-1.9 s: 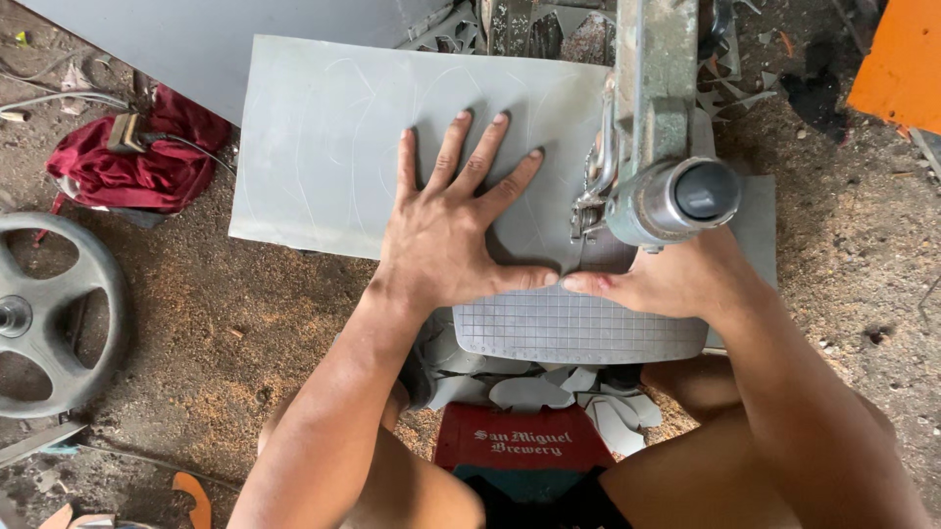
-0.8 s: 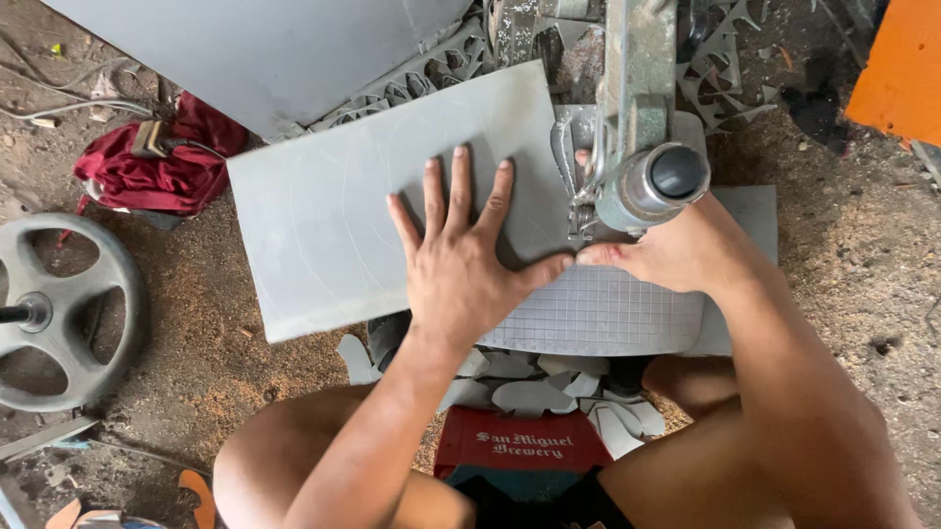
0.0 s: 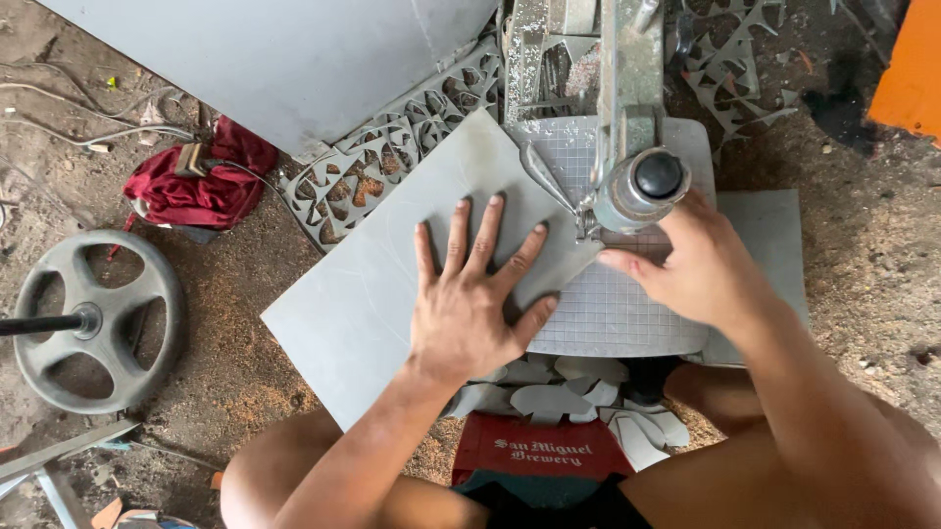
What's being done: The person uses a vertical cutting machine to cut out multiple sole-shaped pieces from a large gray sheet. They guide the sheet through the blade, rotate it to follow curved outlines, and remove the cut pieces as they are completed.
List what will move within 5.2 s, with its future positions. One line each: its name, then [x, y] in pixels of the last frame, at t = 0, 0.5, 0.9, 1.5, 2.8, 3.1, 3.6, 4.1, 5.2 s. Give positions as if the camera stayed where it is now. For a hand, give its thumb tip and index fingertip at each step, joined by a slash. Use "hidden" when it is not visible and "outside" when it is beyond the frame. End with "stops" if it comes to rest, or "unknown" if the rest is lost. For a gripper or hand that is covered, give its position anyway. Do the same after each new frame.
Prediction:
large gray sheet with traced outlines: [429, 279] [431, 279] [429, 287] [426, 282] [602, 371] [674, 358] [673, 356] [677, 343] [677, 313]
left hand: [551, 302]/[540, 227] [565, 279]/[532, 207] [566, 271]/[529, 202] [564, 257]/[523, 188] [536, 345]/[546, 301] [569, 336]/[551, 256] [562, 325]/[552, 259] [558, 309]/[553, 247] [561, 266]/[553, 202]
right hand: [605, 257]/[616, 209] [603, 276]/[607, 246] [596, 264]/[604, 235] [593, 251]/[601, 224] [702, 363]/[714, 389] [780, 314]/[786, 305] [776, 289]/[797, 322] [779, 278]/[809, 324] [784, 243]/[814, 298]

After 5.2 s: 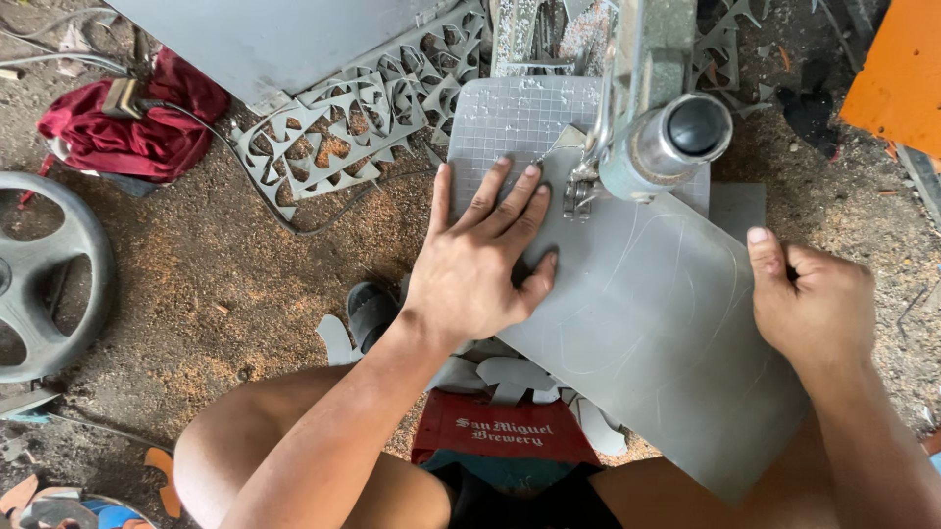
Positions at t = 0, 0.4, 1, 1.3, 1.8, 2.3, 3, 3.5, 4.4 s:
large gray sheet with traced outlines: [654, 309] [665, 288] [682, 252] [682, 239] [698, 231] [699, 222] [699, 214] [699, 211] [689, 199]
left hand: [545, 257]/[538, 189] [568, 261]/[539, 176] [588, 239]/[537, 163] [593, 231]/[531, 156] [545, 301]/[518, 193] [529, 314]/[516, 222] [530, 310]/[519, 211] [531, 305]/[519, 211] [540, 300]/[520, 211]
right hand: [755, 242]/[777, 296] [760, 213]/[786, 269] [751, 138]/[787, 182] [745, 118]/[775, 141] [604, 320]/[626, 257] [597, 318]/[609, 276] [594, 320]/[611, 268] [591, 313]/[616, 263] [594, 299]/[620, 247]

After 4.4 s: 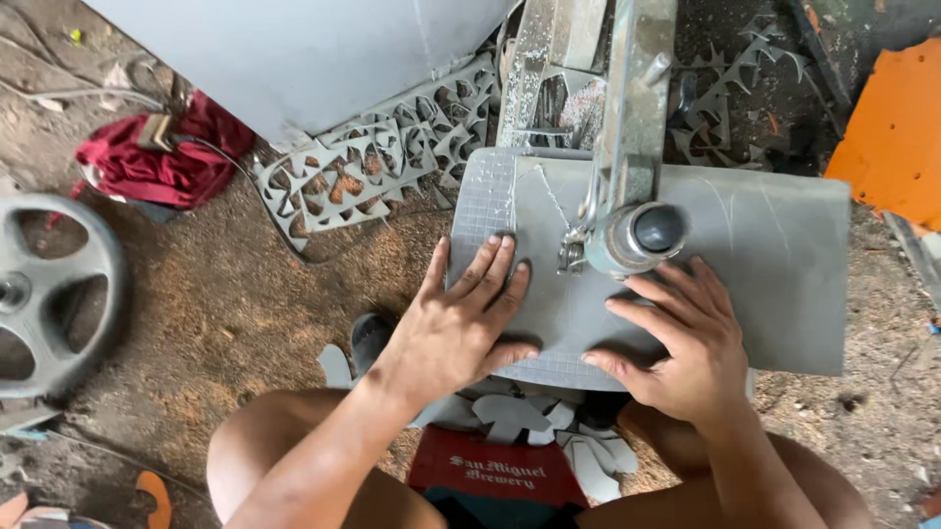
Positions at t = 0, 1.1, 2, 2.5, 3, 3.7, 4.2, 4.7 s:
large gray sheet with traced outlines: [679, 267] [678, 228] [657, 173] [645, 159] [638, 149] [612, 136] [595, 126] [589, 122]
left hand: [538, 353]/[522, 268] [544, 324]/[527, 234] [559, 305]/[526, 230] [563, 297]/[528, 226] [562, 299]/[528, 224] [521, 290]/[533, 255] [528, 287]/[530, 239] [530, 285]/[530, 240]
right hand: [589, 354]/[615, 306] [597, 324]/[627, 267] [617, 276]/[631, 234] [636, 245]/[649, 213] [651, 238]/[651, 208] [629, 235]/[637, 200] [641, 212]/[638, 194] [641, 180]/[659, 150]

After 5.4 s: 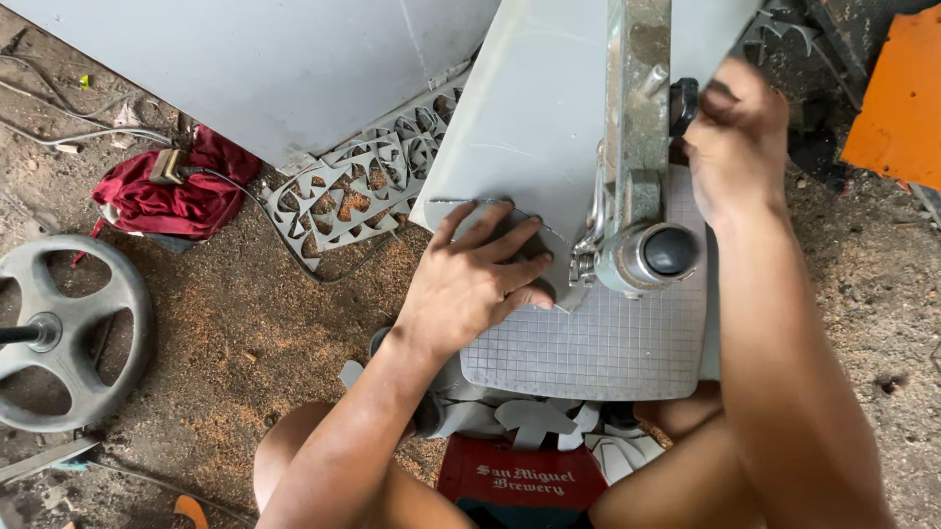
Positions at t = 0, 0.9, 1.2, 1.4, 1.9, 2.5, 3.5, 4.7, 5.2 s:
large gray sheet with traced outlines: [573, 110] [519, 120] [477, 153] [463, 161] [432, 223] [427, 230] [425, 212] [455, 116] [491, 123]
gray sole-shaped cut piece: hidden hidden hidden hidden hidden hidden hidden [529, 211] [526, 462]
left hand: [546, 310]/[543, 264] [565, 301]/[547, 225] [571, 299]/[535, 228] [566, 300]/[531, 228] [539, 323]/[513, 247] [548, 330]/[535, 281] [549, 307]/[539, 261] [510, 203]/[513, 184] [498, 335]/[465, 300]
right hand: [681, 113]/[679, 79] [644, 220]/[642, 194] [588, 341]/[583, 300] [593, 344]/[590, 293] [611, 334]/[617, 280] [593, 328]/[604, 280] [592, 304]/[601, 271] [626, 245]/[614, 214] [649, 282]/[642, 252]

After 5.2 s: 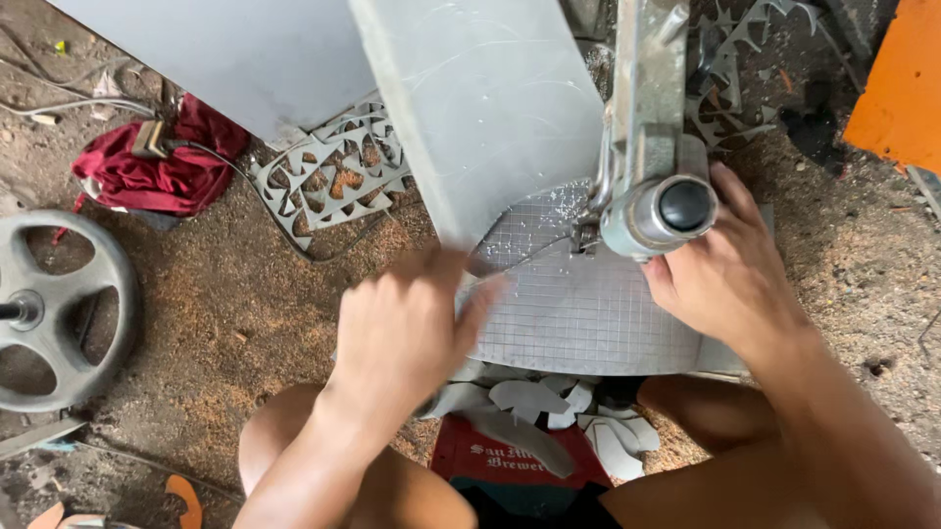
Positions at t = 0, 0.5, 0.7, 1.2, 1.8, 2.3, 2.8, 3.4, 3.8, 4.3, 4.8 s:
large gray sheet with traced outlines: [493, 88] [669, 132] [700, 179] [721, 254] [717, 251] [716, 251] [718, 244] [718, 224] [721, 214] [727, 209] [736, 233]
gray sole-shaped cut piece: [522, 438] [566, 408] stops
left hand: [497, 305]/[463, 271] [524, 270]/[508, 262] [587, 318]/[573, 296] [515, 343]/[546, 326] [555, 334]/[543, 321] [555, 335]/[539, 322] [554, 328]/[538, 316] [554, 310]/[544, 300] [558, 298]/[545, 284] [557, 283]/[544, 264] [550, 266]/[538, 243]
right hand: [651, 256]/[645, 226] [580, 382]/[583, 339] [618, 373]/[603, 341] [632, 359]/[653, 285] [613, 343]/[634, 267] [609, 339]/[631, 262] [608, 332]/[632, 252] [614, 318]/[650, 249] [613, 306]/[640, 225] [612, 296]/[640, 214] [648, 339]/[647, 253]

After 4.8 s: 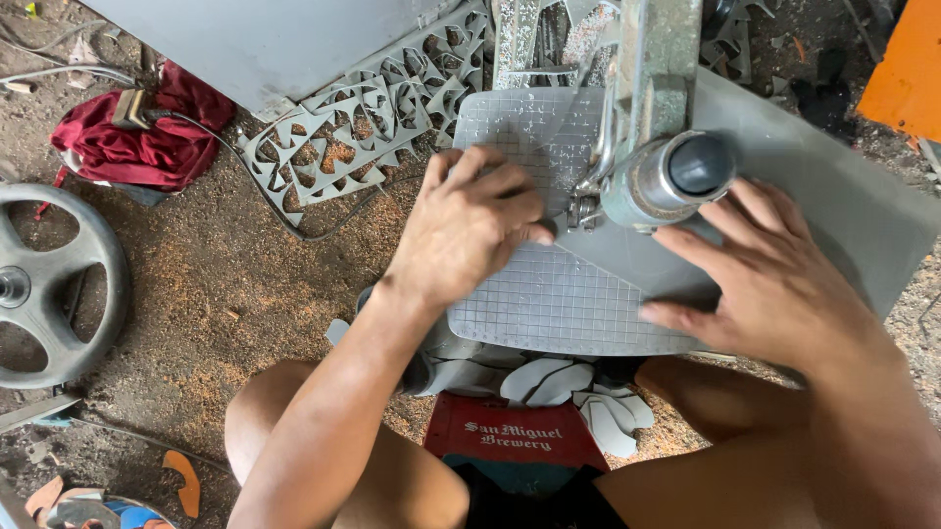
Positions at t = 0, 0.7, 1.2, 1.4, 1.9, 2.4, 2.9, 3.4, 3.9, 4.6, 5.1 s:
large gray sheet with traced outlines: [743, 206] [740, 262] [732, 280] [724, 283] [714, 288] [708, 286] [681, 306] [574, 354] [500, 320] [493, 309] [498, 297]
left hand: [546, 240]/[533, 216] [547, 211]/[540, 182] [550, 253]/[544, 213] [570, 282]/[547, 217] [567, 266]/[550, 197] [562, 249]/[552, 184] [563, 257]/[558, 186] [554, 340]/[524, 238] [571, 436]/[541, 317] [591, 409]/[551, 304] [601, 396]/[560, 291]
right hand: [646, 317]/[647, 227] [613, 303]/[631, 227] [595, 323]/[627, 232] [604, 318]/[626, 233] [597, 302]/[624, 220] [587, 287]/[616, 208] [627, 282]/[642, 201] [572, 360]/[601, 288] [584, 374]/[576, 328] [618, 325]/[610, 288] [628, 308]/[622, 272]

